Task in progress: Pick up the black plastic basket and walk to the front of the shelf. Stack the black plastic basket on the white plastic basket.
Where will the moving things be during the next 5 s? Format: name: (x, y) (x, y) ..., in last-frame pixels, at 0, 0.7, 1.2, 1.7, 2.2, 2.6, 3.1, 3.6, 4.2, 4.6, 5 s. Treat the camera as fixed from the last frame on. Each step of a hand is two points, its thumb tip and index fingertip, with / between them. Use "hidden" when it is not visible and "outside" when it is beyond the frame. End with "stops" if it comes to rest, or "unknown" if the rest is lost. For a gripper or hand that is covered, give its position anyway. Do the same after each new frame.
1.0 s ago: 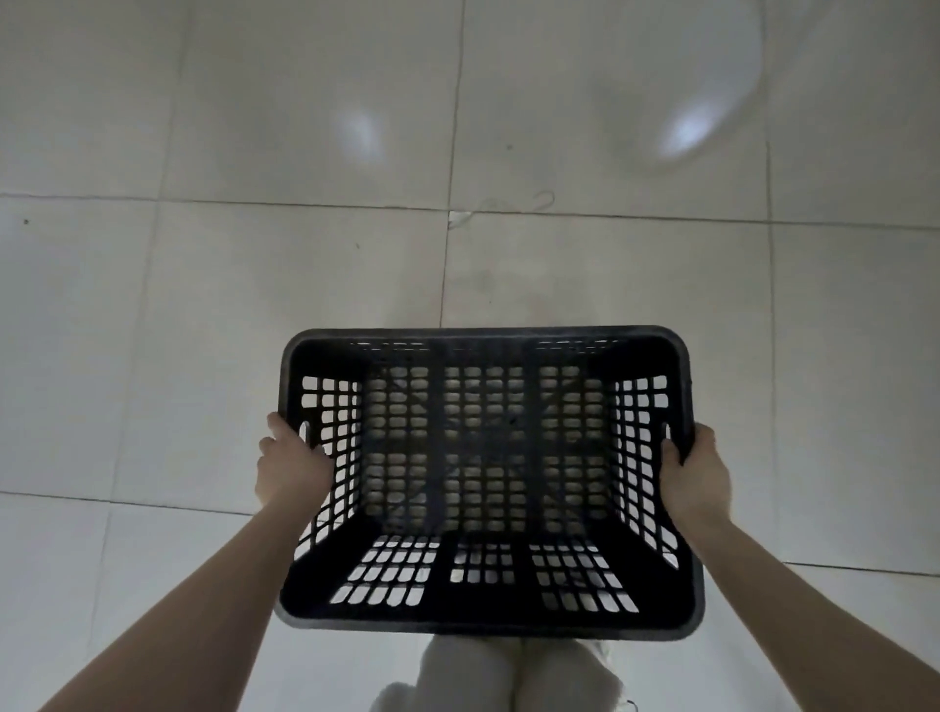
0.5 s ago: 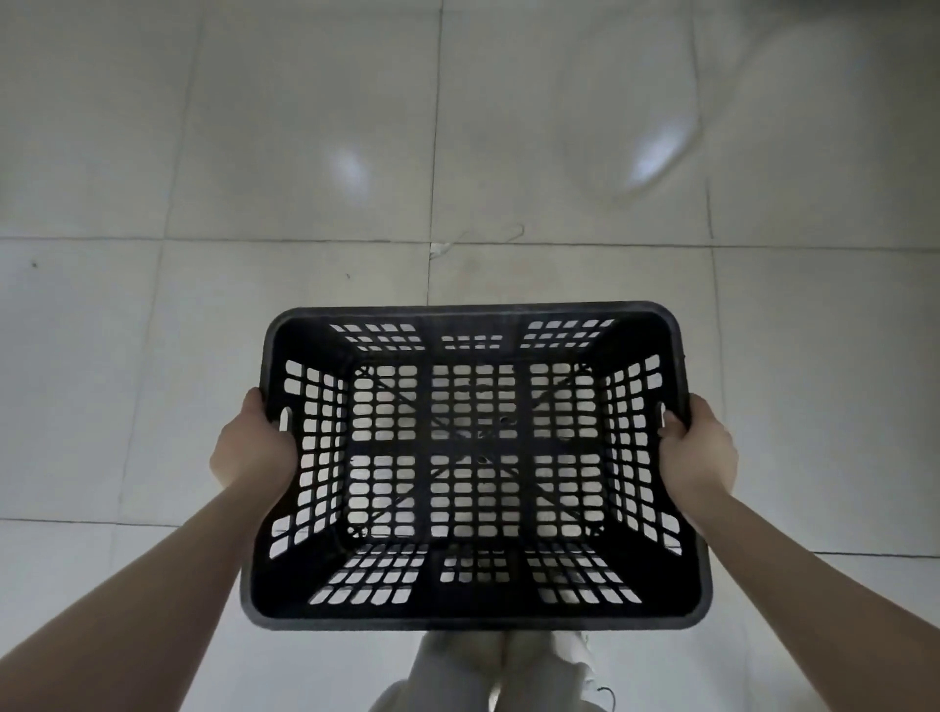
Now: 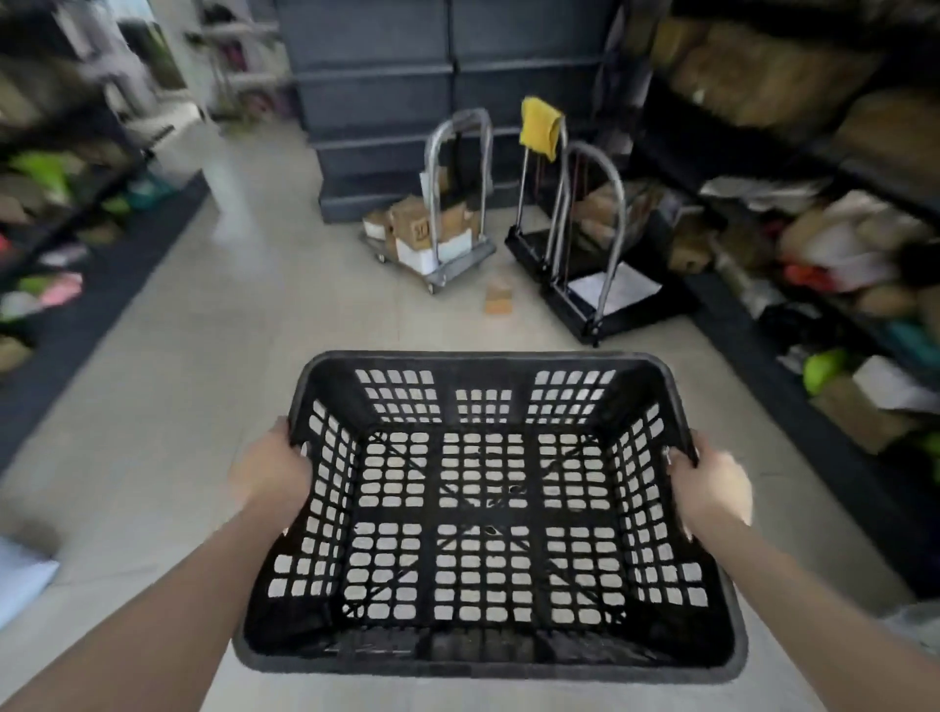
black plastic basket: (488, 514) outside outside outside outside outside outside outside outside outside outside
left hand: (288, 452)/(298, 435) outside outside outside outside outside outside outside outside outside outside
right hand: (679, 449)/(676, 439) outside unknown

